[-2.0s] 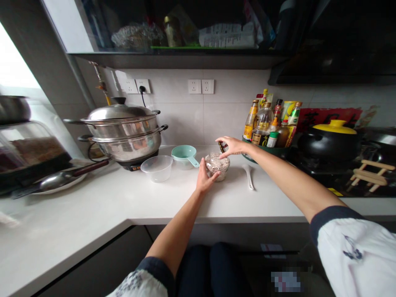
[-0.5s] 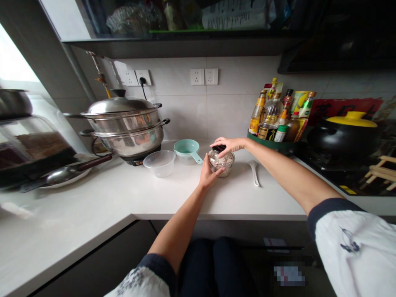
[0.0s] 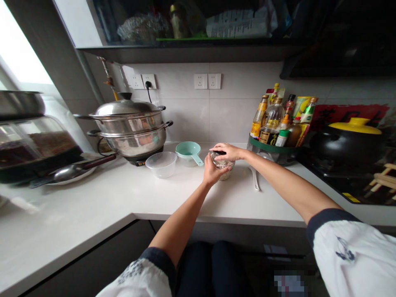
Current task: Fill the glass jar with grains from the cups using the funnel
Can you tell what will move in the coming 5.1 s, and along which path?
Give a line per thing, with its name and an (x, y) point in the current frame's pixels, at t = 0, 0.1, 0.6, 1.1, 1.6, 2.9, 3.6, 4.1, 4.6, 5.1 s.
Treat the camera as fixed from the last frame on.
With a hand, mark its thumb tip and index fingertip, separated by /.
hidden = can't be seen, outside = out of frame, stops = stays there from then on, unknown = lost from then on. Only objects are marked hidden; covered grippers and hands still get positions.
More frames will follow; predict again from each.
right hand: (215, 160)/(209, 151) (216, 161)/(208, 152) (216, 158)/(209, 149) (217, 158)/(210, 150) (217, 159)/(210, 151) (214, 154)/(212, 147) (213, 156)/(210, 149) (214, 156)/(210, 150) (214, 154)/(209, 151) (214, 151)/(210, 150)

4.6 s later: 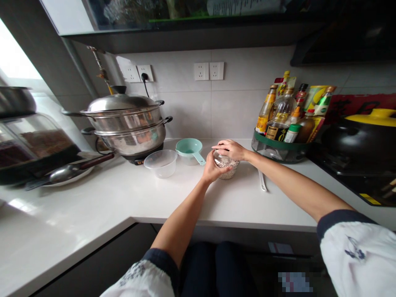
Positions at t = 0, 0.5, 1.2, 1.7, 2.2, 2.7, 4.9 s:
glass jar of grains: (226, 164) (226, 165) (224, 164) (223, 163) (225, 167) (225, 167) (236, 162)
black jar lid with white inside: hidden hidden hidden (224, 149) (224, 149) (224, 149) (217, 153)
right hand: (217, 152)/(211, 149) (217, 149)/(212, 147) (215, 147)/(213, 146) (226, 136)/(223, 134) (242, 162)/(261, 137) (239, 183)/(255, 159) (229, 166)/(243, 151)

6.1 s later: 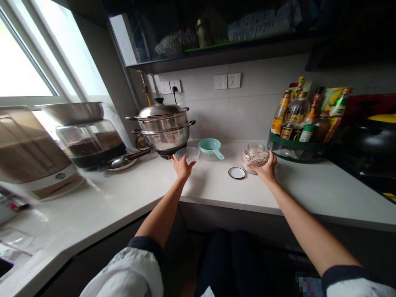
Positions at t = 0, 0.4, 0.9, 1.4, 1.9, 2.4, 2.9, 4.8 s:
glass jar of grains: (256, 159) (254, 159) (258, 158) (246, 151) (236, 154) (234, 150) (234, 151) (228, 149)
clear plastic cup: (187, 157) (198, 163) (211, 166) stops
left hand: (194, 161)/(188, 158) (201, 169)/(198, 170) (213, 173)/(207, 166) (234, 159)/(228, 151) (234, 154)/(233, 153) (230, 149)/(232, 151) (229, 150)/(233, 152) (220, 150)/(227, 148)
right hand: (248, 164)/(269, 150) (246, 164)/(266, 151) (252, 160)/(268, 149) (247, 153)/(253, 134) (233, 153)/(232, 136) (229, 146)/(228, 135) (228, 147)/(227, 138) (218, 147)/(223, 142)

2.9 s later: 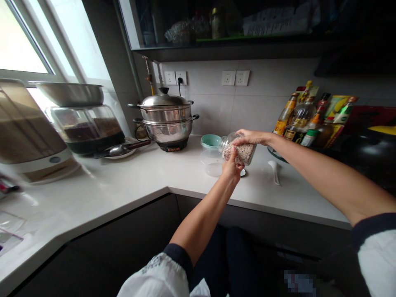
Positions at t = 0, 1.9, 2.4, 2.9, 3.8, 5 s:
left hand: (234, 148)/(237, 150) (224, 146)/(231, 145) (224, 147)/(231, 146) (221, 147)/(232, 145) (221, 148)/(232, 146) (253, 157)/(238, 147)
right hand: (233, 144)/(232, 135) (223, 143)/(227, 139) (222, 144)/(229, 142) (219, 145)/(224, 141) (219, 145)/(225, 142) unknown

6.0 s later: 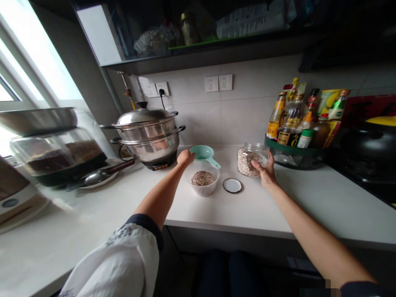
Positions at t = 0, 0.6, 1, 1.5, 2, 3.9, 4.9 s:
glass jar of grains: (252, 161) (252, 163) (262, 159) (279, 153) (280, 155) (227, 141) (222, 144)
mint green funnel with handle: (202, 153) (200, 146) (217, 143) (239, 163) (242, 166) (244, 173) (244, 173)
left hand: (194, 153)/(189, 156) (188, 149)/(188, 151) (202, 148)/(204, 152) (226, 158)/(226, 160) (233, 159)/(232, 163) (221, 137)/(222, 142) (209, 146)/(219, 144)
right hand: (254, 162)/(268, 150) (252, 164)/(266, 153) (262, 160)/(281, 147) (278, 153)/(303, 140) (280, 155)/(301, 141) (224, 138)/(227, 125) (213, 144)/(211, 137)

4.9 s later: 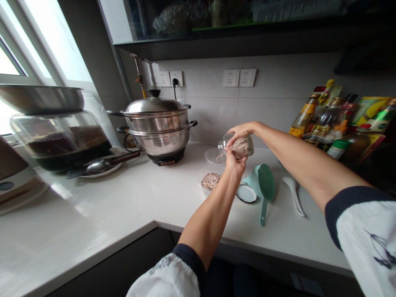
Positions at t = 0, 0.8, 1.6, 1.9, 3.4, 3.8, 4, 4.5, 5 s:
glass jar of grains: (238, 145) (234, 144) (231, 144) (231, 144) (226, 145) stops
left hand: (224, 147)/(234, 145) (220, 148)/(232, 143) (218, 146)/(231, 145) (217, 146)/(229, 144) (213, 152)/(210, 135) (225, 158)/(218, 134) (226, 156)/(218, 132) (224, 154)/(218, 132) (206, 153)/(206, 157)
right hand: (229, 145)/(225, 137) (222, 146)/(219, 139) (223, 140)/(225, 134) (224, 137)/(227, 131) (224, 145)/(225, 129) (218, 147)/(217, 129) (218, 146)/(215, 126) (218, 145)/(216, 127) (221, 143)/(220, 126)

